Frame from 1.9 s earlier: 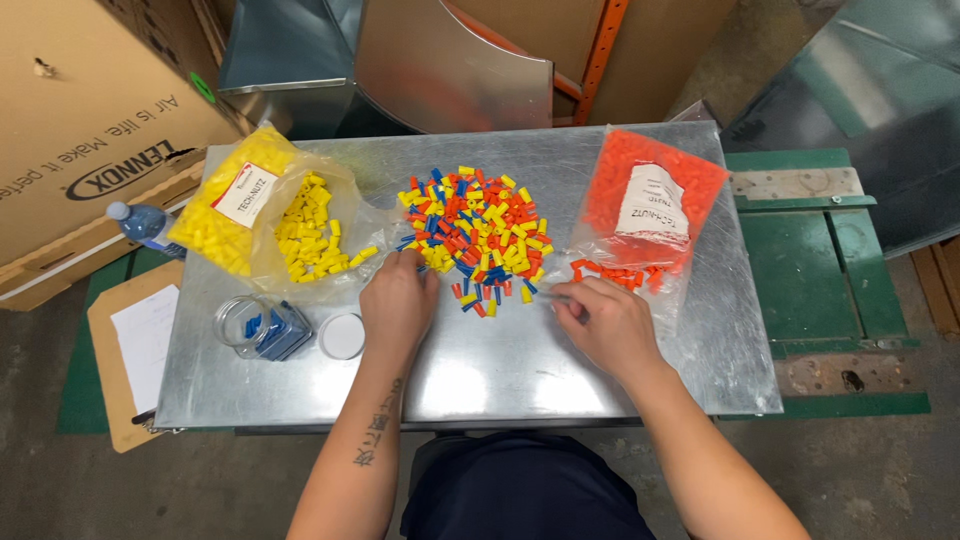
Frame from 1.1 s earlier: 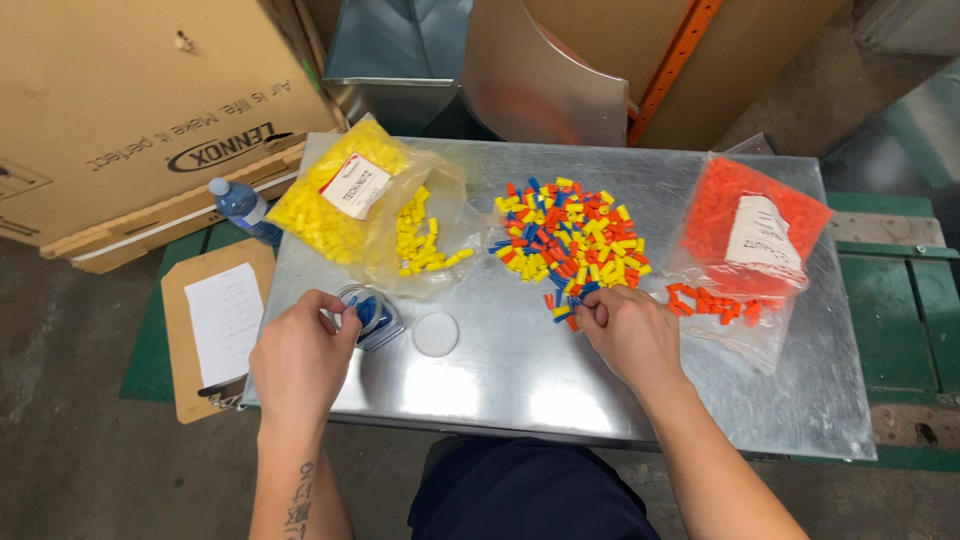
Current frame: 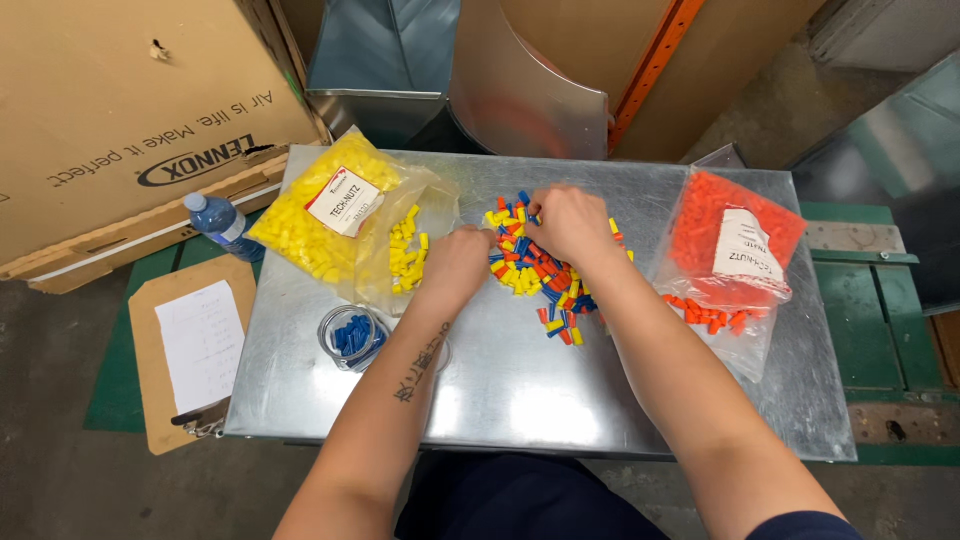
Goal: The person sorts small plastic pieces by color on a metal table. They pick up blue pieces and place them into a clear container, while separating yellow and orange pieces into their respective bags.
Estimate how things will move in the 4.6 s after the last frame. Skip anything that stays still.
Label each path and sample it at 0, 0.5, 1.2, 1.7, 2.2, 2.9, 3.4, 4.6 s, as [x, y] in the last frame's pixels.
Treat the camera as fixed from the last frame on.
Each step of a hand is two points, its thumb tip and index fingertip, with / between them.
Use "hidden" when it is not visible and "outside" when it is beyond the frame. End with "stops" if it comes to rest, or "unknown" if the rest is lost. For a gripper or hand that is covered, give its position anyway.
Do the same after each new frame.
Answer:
left hand: [477, 254]/[491, 252] [489, 267]/[486, 259] [371, 317]/[367, 309] [413, 312]/[403, 303] [491, 232]/[500, 229] [496, 244]/[497, 239] [505, 253]/[496, 242] [330, 357]/[324, 342]
right hand: [531, 226]/[536, 216] [536, 230]/[533, 222] [531, 209]/[527, 198] [519, 203]/[521, 197] [525, 218]/[529, 213] [519, 205]/[523, 202] [513, 212]/[520, 206] [506, 211]/[508, 198]

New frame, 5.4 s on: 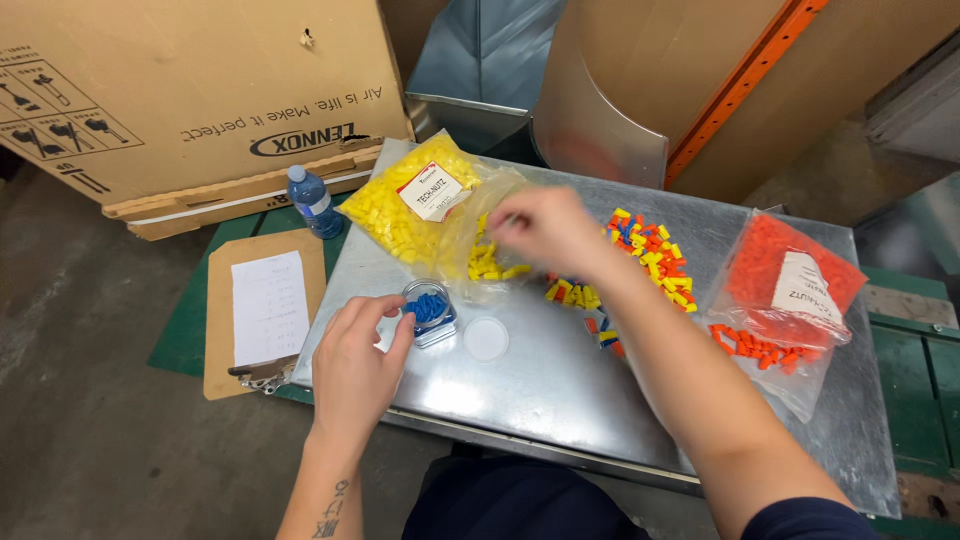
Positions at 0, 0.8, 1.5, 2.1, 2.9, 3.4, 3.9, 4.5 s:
bag of orange pieces: [787, 299] [787, 299] [787, 299] [787, 299] [787, 299] [787, 299] [799, 283] [802, 294]
orange plastic piece: hidden [550, 203] [563, 201] [722, 336] hidden hidden hidden hidden
orange plastic piece: hidden hidden hidden hidden hidden hidden [569, 257] [676, 362]
left hand: [406, 317]/[404, 302] [559, 293]/[553, 280] [544, 288]/[549, 277] [563, 298]/[560, 286] [644, 333]/[640, 322] [564, 279]/[557, 272] [568, 280]/[565, 274] [660, 365]/[661, 358]
right hand: [498, 235]/[489, 227] [585, 228]/[587, 220] [559, 210]/[564, 206] [721, 349]/[727, 338] [703, 361]/[704, 348] [721, 369]/[723, 364] [788, 331]/[792, 336] [670, 371]/[676, 352]

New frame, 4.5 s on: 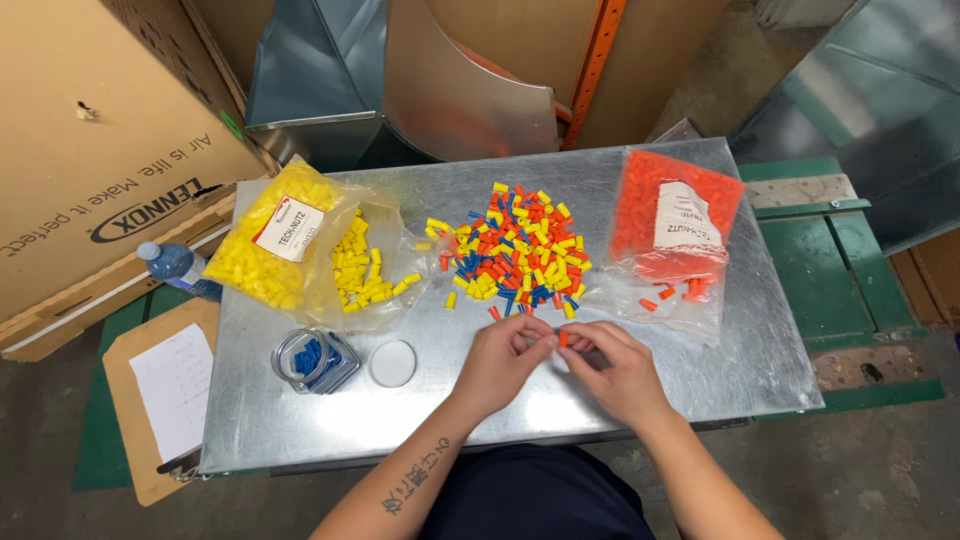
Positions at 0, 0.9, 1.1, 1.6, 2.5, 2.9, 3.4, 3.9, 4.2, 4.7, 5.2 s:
orange plastic piece: hidden [533, 330] [566, 321] [637, 302] hidden hidden hidden hidden hidden hidden hidden
orange plastic piece: hidden hidden hidden hidden hidden [447, 245] [515, 345] [638, 291] hidden hidden hidden
left hand: [551, 347]/[552, 338] [525, 323]/[514, 315] [583, 303]/[574, 293] [531, 305]/[532, 291] [448, 269]/[446, 253] [444, 275]/[443, 266] [508, 350]/[514, 338] [540, 343]/[537, 329] [588, 338]/[575, 332] [441, 240]/[447, 227] [444, 244]/[443, 244]
right hand: [561, 350]/[560, 331] [538, 341]/[540, 332] [545, 341]/[559, 341] [639, 312]/[643, 301] [569, 323]/[566, 316] [584, 327]/[581, 324] [518, 356]/[508, 332] [636, 306]/[639, 289] [583, 340]/[575, 326] [622, 303]/[619, 292] [456, 262]/[460, 245]

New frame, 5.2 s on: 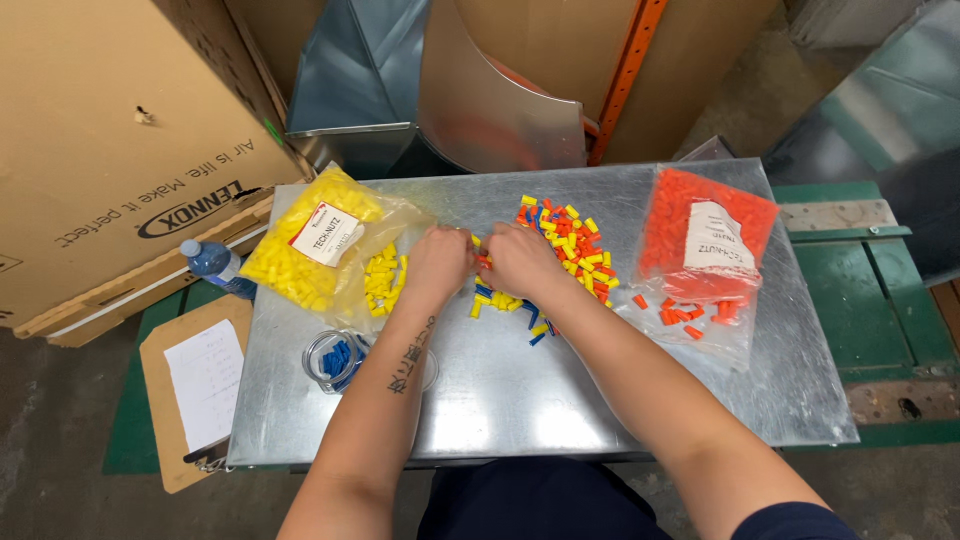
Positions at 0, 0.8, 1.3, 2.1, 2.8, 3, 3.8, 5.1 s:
orange plastic piece: hidden [454, 266] [614, 333] hidden hidden hidden hidden hidden
orange plastic piece: hidden [480, 257] [651, 322] hidden hidden hidden hidden hidden
yellow plastic piece: hidden hidden hidden hidden hidden [472, 231] [505, 208] hidden
left hand: [471, 254]/[470, 254] [459, 276]/[453, 264] [614, 343]/[615, 334] [457, 237]/[459, 229] [462, 263]/[462, 238] [467, 260]/[466, 243] [476, 262]/[482, 250] [416, 306]/[408, 292]
right hand: [483, 273]/[487, 257] [477, 270]/[482, 270] [647, 334]/[651, 322] [575, 284]/[576, 273] [466, 240]/[467, 236] [478, 239]/[478, 233] [515, 226]/[513, 210] [499, 306]/[498, 289]

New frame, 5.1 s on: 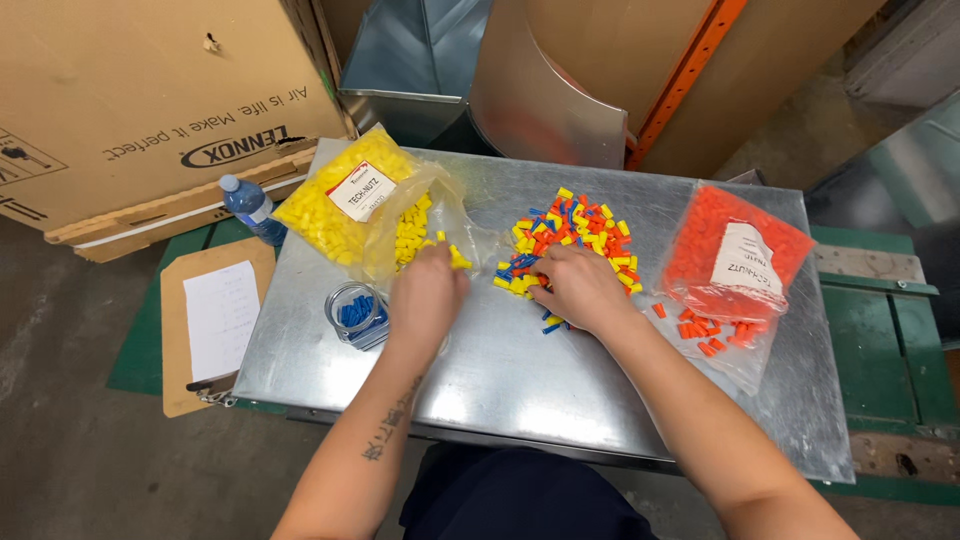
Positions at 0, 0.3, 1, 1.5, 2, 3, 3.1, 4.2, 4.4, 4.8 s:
yellow plastic piece: [501, 282] [505, 264] [424, 218] hidden hidden hidden hidden hidden hidden hidden
yellow plastic piece: hidden hidden [534, 274] [438, 230] hidden hidden hidden hidden hidden hidden
yellow plastic piece: hidden hidden hidden hidden [591, 294] [475, 261] hidden hidden hidden hidden
yellow plastic piece: hidden hidden hidden hidden [598, 327] [629, 340] [610, 334] [473, 263] [424, 201] hidden
yellow plastic piece: hidden hidden hidden hidden hidden hidden hidden hidden [529, 285] [528, 246]
left hand: [453, 276]/[446, 261] [501, 298]/[508, 276] [436, 256]/[433, 242] [512, 318]/[506, 301] [460, 279]/[457, 267] [480, 272]/[470, 260] [438, 252]/[432, 238] [474, 278]/[469, 258] [434, 248]/[430, 221] [496, 267]/[506, 251]
right hand: [533, 290]/[534, 274] [537, 294]/[535, 277] [546, 283]/[537, 268] [442, 244]/[437, 230] [590, 309]/[590, 288] [634, 350]/[632, 334] [614, 341]/[611, 329] [534, 291]/[535, 285] [539, 298]/[541, 287] [538, 256]/[541, 245]

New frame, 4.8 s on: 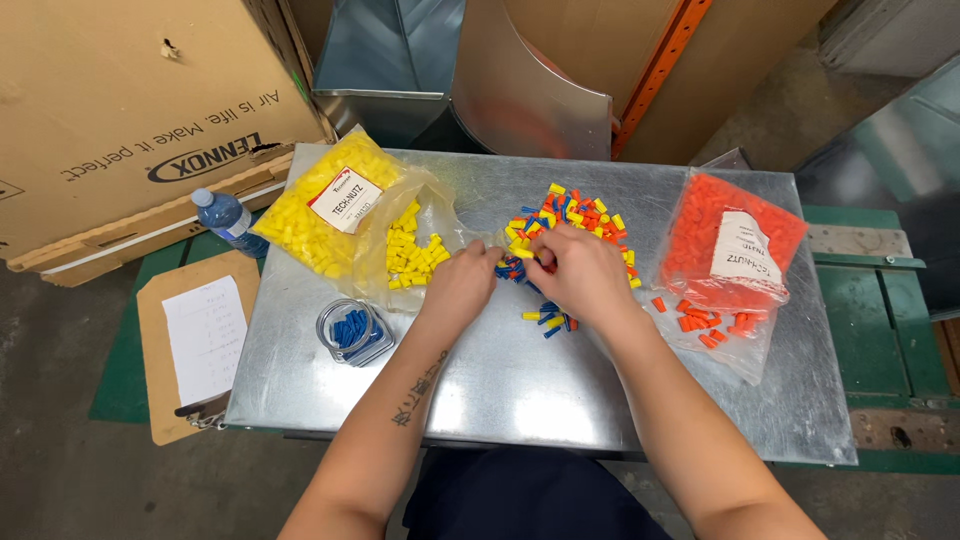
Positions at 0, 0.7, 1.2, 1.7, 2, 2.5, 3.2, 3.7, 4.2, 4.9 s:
yellow plastic piece: [522, 253] [457, 230] [414, 214] hidden hidden hidden hidden hidden hidden hidden
yellow plastic piece: [530, 316] [530, 316] [542, 319] [468, 243] hidden hidden hidden hidden hidden hidden
blue plastic piece: hidden hidden hidden hidden hidden [504, 264] [348, 330] hidden hidden hidden
blue plastic piece: hidden hidden hidden hidden hidden [619, 342] [565, 338] [356, 333] hidden hidden
left hand: [489, 274]/[499, 256] [496, 288]/[486, 279] [421, 251]/[411, 232] [496, 284]/[487, 273] [491, 285]/[485, 270] [507, 272]/[494, 268] [346, 342]/[340, 334] [489, 427]/[481, 412] [482, 313]/[462, 296] [504, 293]/[490, 291]
right hand: [534, 263]/[535, 251] [493, 264]/[491, 264] [546, 327]/[544, 316] [471, 253]/[470, 242] [511, 268]/[502, 251] [617, 368]/[623, 358] [572, 347]/[575, 341] [362, 343]/[353, 323] [608, 355]/[607, 339] [617, 337]/[621, 328]

